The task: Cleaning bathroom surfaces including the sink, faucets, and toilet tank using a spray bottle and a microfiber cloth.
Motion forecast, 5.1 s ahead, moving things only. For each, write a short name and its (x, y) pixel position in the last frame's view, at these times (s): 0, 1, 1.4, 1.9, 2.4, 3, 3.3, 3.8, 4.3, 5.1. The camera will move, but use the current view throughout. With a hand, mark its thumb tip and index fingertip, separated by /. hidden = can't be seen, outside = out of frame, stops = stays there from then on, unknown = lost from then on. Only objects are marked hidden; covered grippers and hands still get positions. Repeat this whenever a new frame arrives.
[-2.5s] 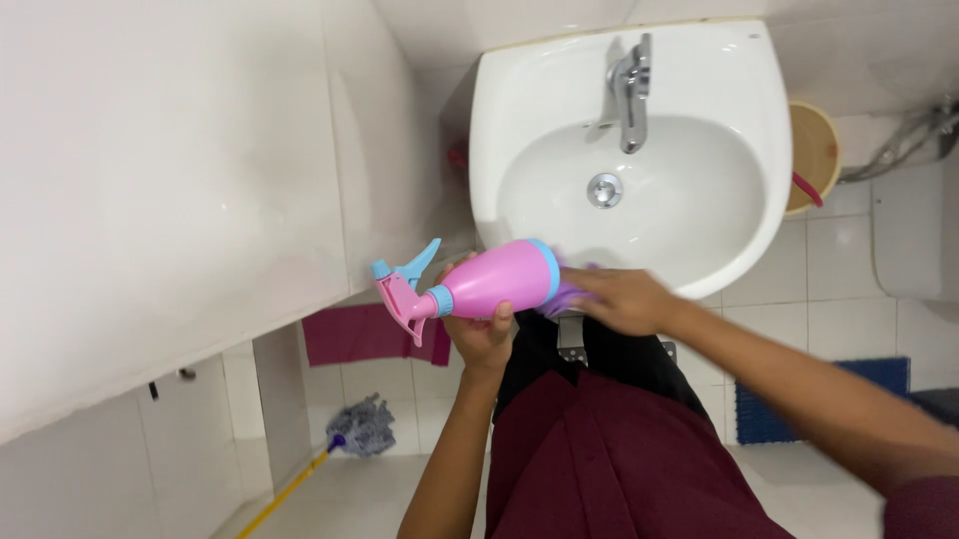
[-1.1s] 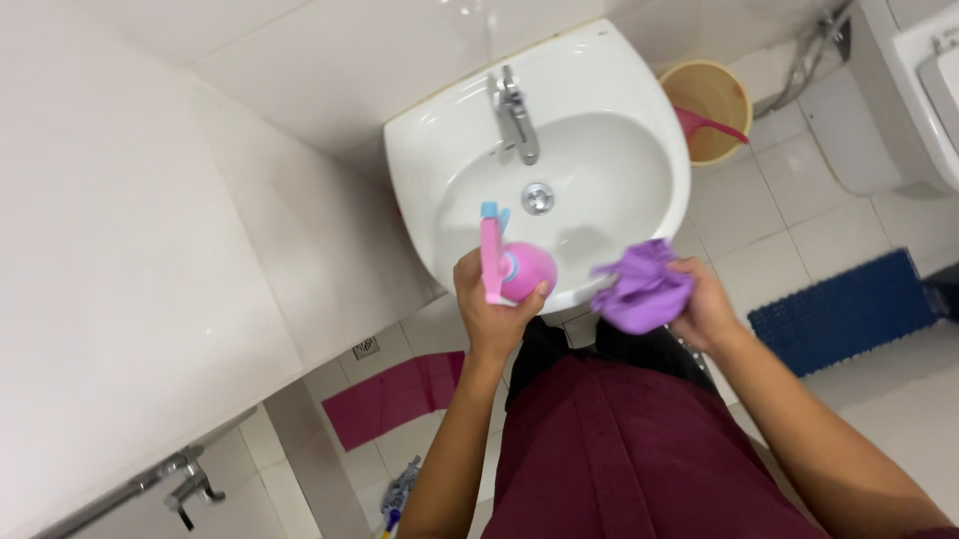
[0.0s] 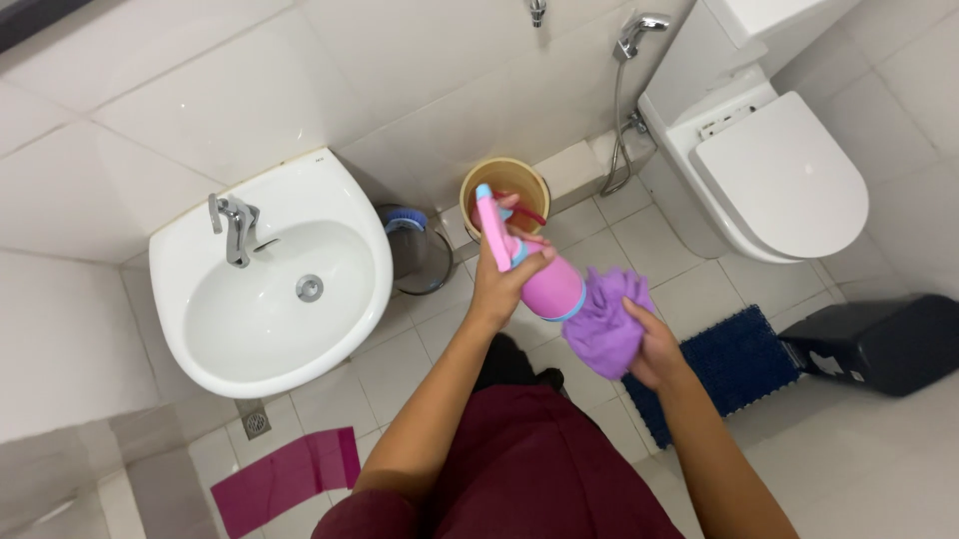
pink spray bottle: (536, 273) (566, 97) (580, 82) (590, 79) (574, 126) (543, 173) (539, 171) (551, 171) (562, 163) (549, 182)
purple microfiber cloth: (607, 322) (656, 221) (677, 168) (665, 170) outside outside outside (525, 5) (497, 6) outside
left hand: (550, 262)/(507, 196) (577, 43)/(563, 37) (574, 13)/(559, 29) (583, 19)/(565, 34) (569, 75)/(550, 77) (527, 126)/(509, 127) (529, 124)/(507, 120) (545, 126)/(529, 122) (553, 116)/(532, 109) (532, 139)/(516, 137)
right hand: (627, 299)/(602, 291) (663, 195)/(646, 199) (673, 145)/(654, 155) (657, 150)/(641, 163) outside (498, 3)/outside outside (533, 7)/(530, 3) outside outside

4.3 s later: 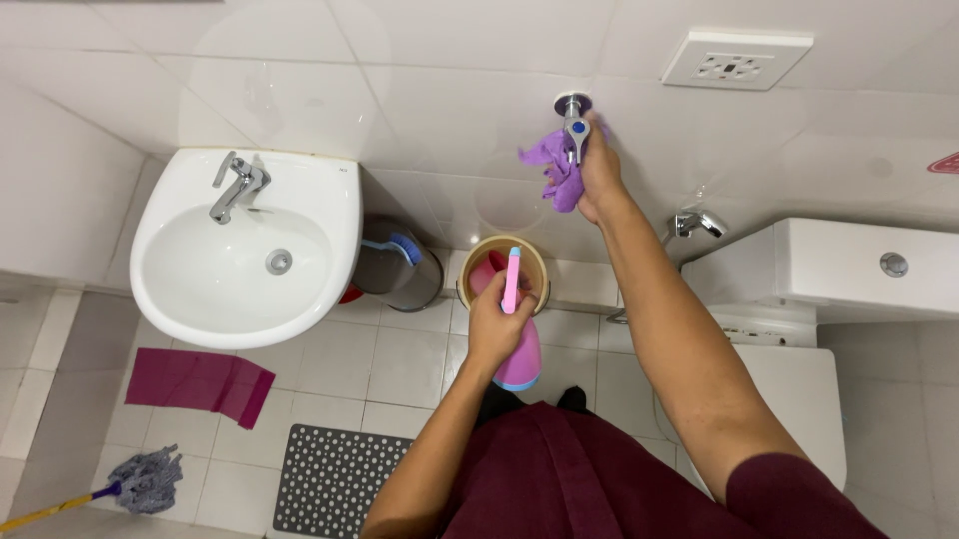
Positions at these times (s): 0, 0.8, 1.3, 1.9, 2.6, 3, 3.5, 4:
pink spray bottle: (517, 341) (504, 344) (509, 346) (494, 360) (470, 349) (463, 349) (473, 353) (497, 361)
purple microfiber cloth: (557, 168) (578, 165) (590, 159) (576, 180) (563, 118) (566, 167) (601, 153) (618, 134)
left hand: (534, 297)/(523, 278) (513, 300)/(504, 287) (522, 304)/(514, 290) (496, 308)/(490, 295) (478, 305)/(470, 295) (474, 304)/(467, 290) (472, 307)/(465, 295) (498, 314)/(488, 298)
right hand: (602, 112)/(559, 140) (558, 160)/(565, 156) (560, 141)/(562, 150) (635, 123)/(570, 119) (579, 123)/(592, 96) (603, 124)/(574, 125) (640, 124)/(599, 120) (614, 132)/(599, 138)

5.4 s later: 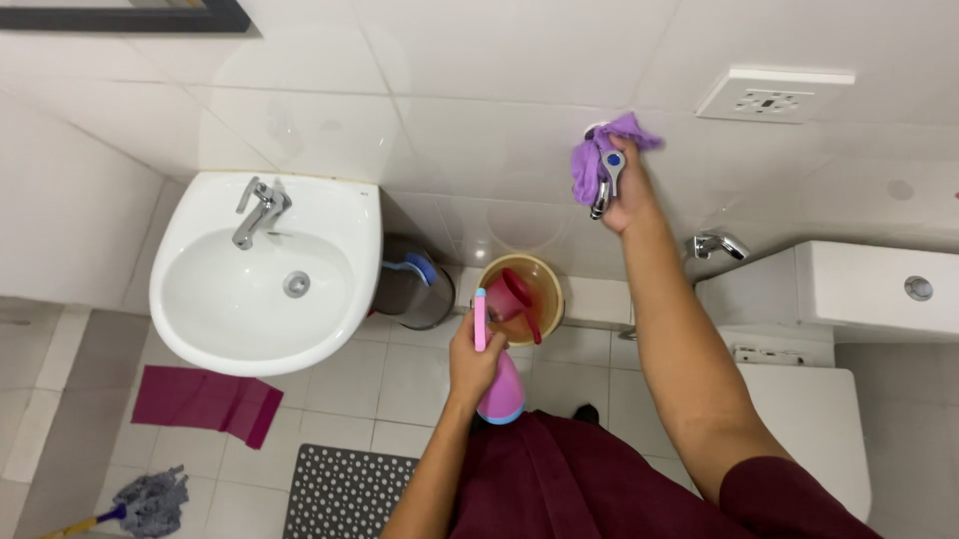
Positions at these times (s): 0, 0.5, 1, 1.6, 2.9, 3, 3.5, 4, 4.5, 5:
pink spray bottle: (498, 374) (542, 250) (523, 300) (498, 378) (571, 336) (575, 335) (609, 342) (623, 376) (629, 390) (631, 378)
purple microfiber cloth: (602, 156) (642, 243) (609, 155) (600, 170) (587, 271) (580, 274) (574, 145) (602, 198) (569, 187) (619, 172)
left hand: (500, 336)/(495, 316) (564, 187)/(561, 186) (535, 245)/(527, 240) (489, 323)/(491, 313) (570, 301)/(565, 277) (591, 306)/(575, 269) (588, 175)/(574, 131) (576, 166)/(583, 163) (565, 185)/(579, 171) (631, 158)/(628, 170)
right hand: (609, 137)/(587, 145) (658, 225)/(642, 222) (649, 134)/(605, 136) (598, 138)/(599, 143) (596, 304)/(600, 267) (572, 350)/(607, 272) (616, 352)/(626, 282) (631, 378)/(644, 321) (639, 394)/(655, 340) (639, 376)/(641, 331)

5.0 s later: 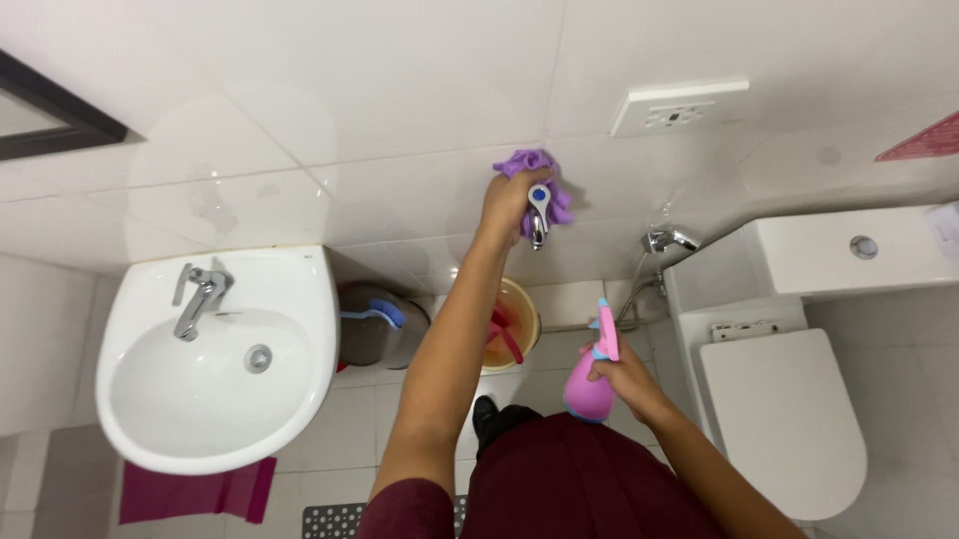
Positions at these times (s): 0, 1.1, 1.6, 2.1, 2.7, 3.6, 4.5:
pink spray bottle: (592, 377) (646, 391) (624, 372) (644, 387) (640, 375) (639, 385) (635, 326)
purple microfiber cloth: (536, 183) (492, 146) (471, 208) (518, 209) (536, 201) (545, 199) (510, 280)
left hand: (543, 168)/(545, 178) (509, 175)/(541, 167) (477, 207)/(460, 206) (498, 206)/(488, 208) (495, 182)/(533, 177) (571, 187)/(560, 178) (530, 275)/(533, 273)
right hand: (598, 374)/(593, 329) (648, 386)/(644, 335) (623, 370)/(626, 322) (651, 381)/(658, 336) (646, 367)/(650, 323) (642, 376)/(641, 330) (623, 300)/(613, 269)

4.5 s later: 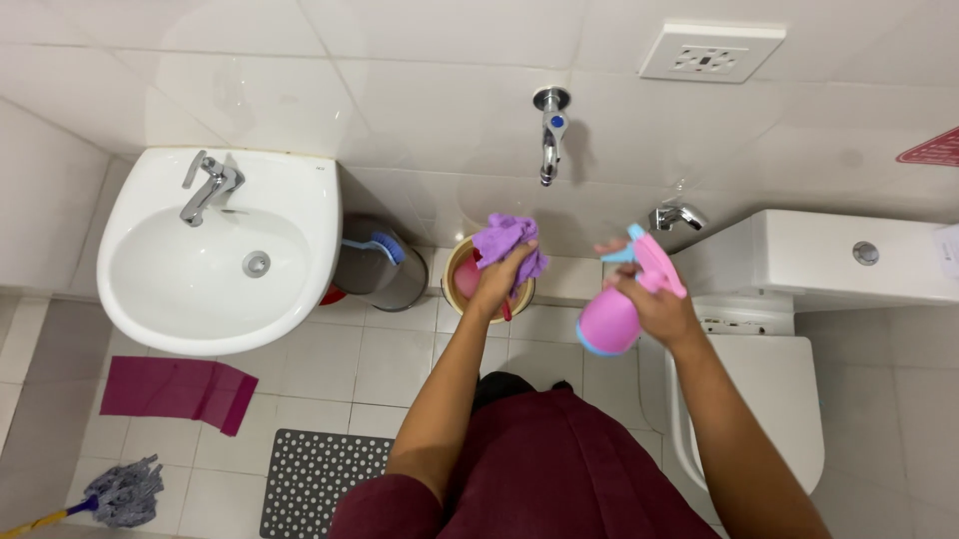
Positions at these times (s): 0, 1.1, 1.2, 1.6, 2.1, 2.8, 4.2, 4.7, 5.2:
pink spray bottle: (619, 307) (624, 338) (626, 341) (632, 358) (651, 376) (616, 380) (616, 386) (647, 393) (680, 399)
purple microfiber cloth: (509, 247) (570, 177) (567, 179) (568, 156) (527, 196) (533, 150) (541, 166) (541, 216) (544, 192)
left hand: (529, 245)/(533, 245) (565, 189)/(545, 142) (560, 204)/(542, 158) (587, 157)/(554, 154) (532, 187)/(536, 177) (552, 154)/(554, 145) (554, 139)/(571, 148) (527, 178)/(544, 188) (531, 174)/(553, 178)
right hand: (612, 280)/(609, 249) (627, 301)/(626, 274) (627, 306)/(625, 276) (625, 324)/(621, 295) (644, 341)/(638, 310) (611, 346)/(609, 318) (613, 354)/(612, 327) (644, 362)/(648, 337) (670, 366)/(668, 341)

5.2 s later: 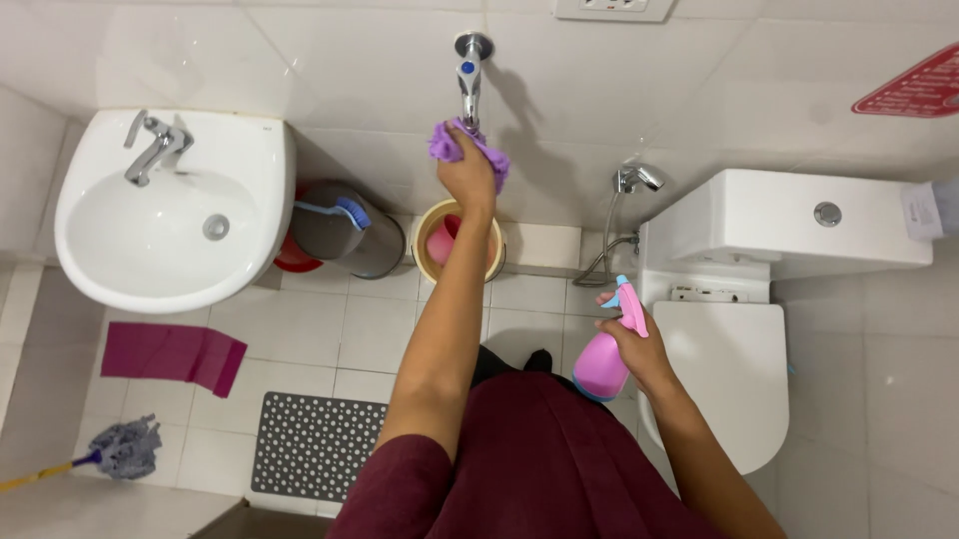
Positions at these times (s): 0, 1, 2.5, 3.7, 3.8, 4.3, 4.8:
pink spray bottle: (605, 356) (536, 359) (523, 362) (849, 204) stops
purple microfiber cloth: (468, 150) (471, 188) (454, 217) (680, 288) (712, 299) (754, 292) (711, 322)
left hand: (451, 130)/(476, 135) (468, 158)/(474, 156) (450, 176)/(458, 201) (683, 280)/(677, 268) (719, 289)/(716, 272) (640, 271)/(623, 246) (683, 300)/(674, 282)
right hand: (600, 325)/(600, 301) (538, 333)/(541, 309) (529, 335)/(542, 319) (779, 278)/(763, 269) (729, 318)/(712, 299) (791, 288)/(773, 276) (758, 297)/(755, 287)

